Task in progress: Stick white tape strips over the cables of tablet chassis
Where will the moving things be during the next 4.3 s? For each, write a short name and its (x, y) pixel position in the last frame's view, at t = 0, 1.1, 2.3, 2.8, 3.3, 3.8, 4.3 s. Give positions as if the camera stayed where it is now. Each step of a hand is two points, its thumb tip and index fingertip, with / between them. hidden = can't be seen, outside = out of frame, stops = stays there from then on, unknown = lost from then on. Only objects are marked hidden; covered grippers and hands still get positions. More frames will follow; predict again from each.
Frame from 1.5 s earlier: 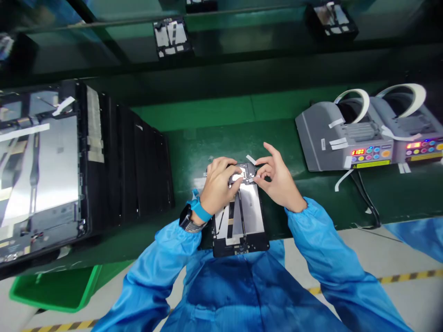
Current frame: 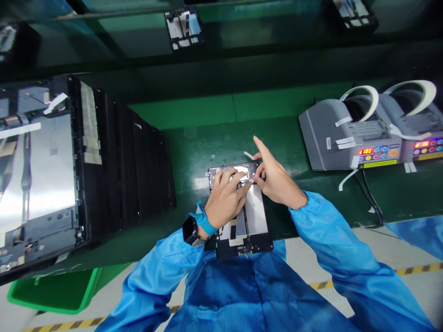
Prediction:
short white tape strip: (248, 155) (255, 153) (212, 163) (210, 173) stops
left hand: (243, 191)/(252, 183) (243, 190)/(255, 180) (215, 191)/(214, 182) (213, 187)/(215, 188) stops
right hand: (256, 176)/(254, 137) (260, 174)/(265, 138) (230, 190)/(222, 154) (222, 180)/(208, 153) stops

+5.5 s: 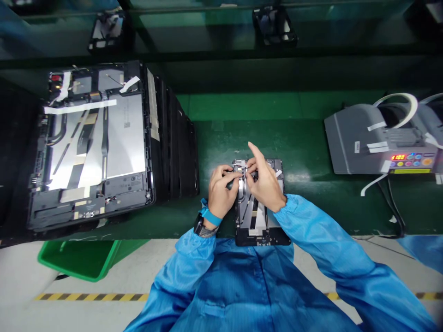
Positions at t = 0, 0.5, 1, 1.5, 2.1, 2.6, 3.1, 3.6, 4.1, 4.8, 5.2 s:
short white tape strip: (240, 163) (247, 162) (240, 181) (243, 172) stops
left hand: (237, 178)/(243, 176) (236, 186)/(244, 178) (228, 187)/(245, 180) (229, 185)/(245, 179) stops
right hand: (250, 173)/(247, 143) (251, 180)/(257, 155) (260, 183)/(257, 178) (265, 176)/(264, 182) (264, 175)/(261, 179) (263, 175)/(262, 179) (253, 186)/(248, 181) (246, 178)/(242, 181) stops

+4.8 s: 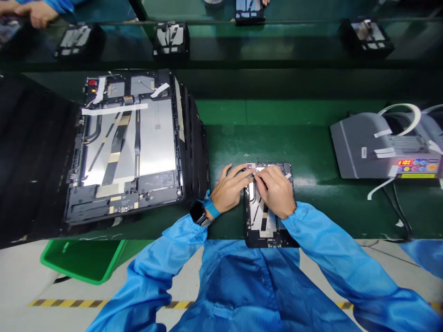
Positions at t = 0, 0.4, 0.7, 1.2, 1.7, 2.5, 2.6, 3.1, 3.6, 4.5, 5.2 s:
long white tape strip: (379, 186) (379, 186) (379, 186) (379, 186) (379, 186) (379, 186) (379, 186) (387, 189) (390, 229) (270, 208) (263, 186)
left hand: (239, 185)/(256, 181) (239, 184)/(255, 181) (239, 184)/(256, 179) (241, 184)/(258, 176) (240, 185)/(259, 175) (240, 183)/(258, 172) (239, 183)/(257, 171) (288, 188)/(320, 179) (376, 197)/(385, 184) (261, 204)/(252, 209) (252, 185)/(246, 194)
right hand: (258, 176)/(253, 180) (257, 179)/(252, 184) (256, 180)/(253, 184) (261, 187)/(255, 183) (281, 192)/(274, 189) (299, 203)/(289, 198) (326, 206)/(318, 200) (386, 196)/(378, 202) (401, 241)/(379, 243) (285, 211)/(289, 221) (274, 187)/(283, 194)

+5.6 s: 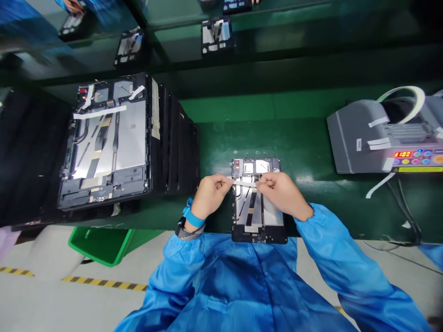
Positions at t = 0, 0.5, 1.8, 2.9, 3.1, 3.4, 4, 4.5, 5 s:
long white tape strip: (244, 184) (239, 182) (247, 181) (244, 181) (237, 181) (232, 176) (240, 180) (247, 174) (252, 175)
left hand: (234, 181)/(230, 189) (230, 181)/(226, 187) (234, 181)/(233, 186) (237, 187)/(231, 181) (235, 187)/(231, 181) (232, 180)/(233, 178) (231, 178)/(230, 180) (233, 180)/(230, 173) (234, 178)/(231, 174)
right hand: (259, 186)/(265, 193) (252, 185)/(259, 192) (261, 183)/(265, 190) (257, 183)/(261, 189) (248, 182)/(254, 188) (240, 179)/(246, 184) (250, 181)/(258, 188) (261, 176)/(270, 185) (265, 177)/(276, 187)

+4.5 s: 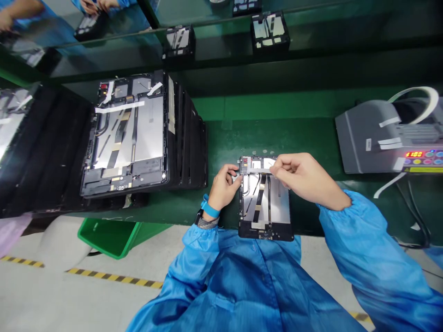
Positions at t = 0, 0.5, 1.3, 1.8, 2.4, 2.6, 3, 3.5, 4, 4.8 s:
long white tape strip: (256, 171) (260, 172) (256, 179) stops
left hand: (240, 178)/(238, 171) (242, 175)/(239, 171) (244, 177)/(242, 183) (249, 178)/(243, 183) (240, 181)/(241, 184) (241, 180)/(241, 184) (240, 179)/(241, 183) (240, 180)/(241, 183) (241, 179)/(238, 180) (241, 181)/(239, 174)
right hand: (272, 172)/(281, 181) (276, 173)/(286, 183) (266, 181)/(275, 190) (264, 180)/(275, 190) (267, 182)/(273, 188) stops

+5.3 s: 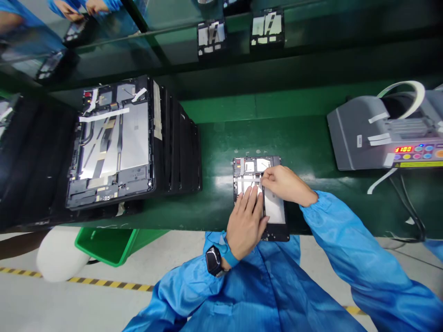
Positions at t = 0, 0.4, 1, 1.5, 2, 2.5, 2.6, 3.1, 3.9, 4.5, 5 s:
tablet chassis with cables: (260, 197) (260, 197) (260, 197) (260, 197) (260, 197) (260, 197) (260, 197) (260, 197) (260, 196) (223, 177) (37, 152)
left hand: (267, 218)/(266, 193) (264, 214)/(266, 193) (265, 214)/(265, 193) (266, 215)/(265, 193) (267, 215)/(266, 193) (267, 215)/(265, 193) (267, 215)/(265, 194) (266, 216)/(262, 193) (255, 198)/(249, 177) (189, 226)/(146, 174) unknown
right hand: (264, 181)/(267, 187) (265, 182)/(268, 187) (264, 181)/(268, 187) (264, 179)/(267, 186) (264, 180)/(267, 187) (263, 179)/(266, 185) (263, 179)/(266, 184) (265, 177)/(277, 182) (283, 196)/(280, 179) (260, 232)/(280, 175) (129, 187)/(153, 144)

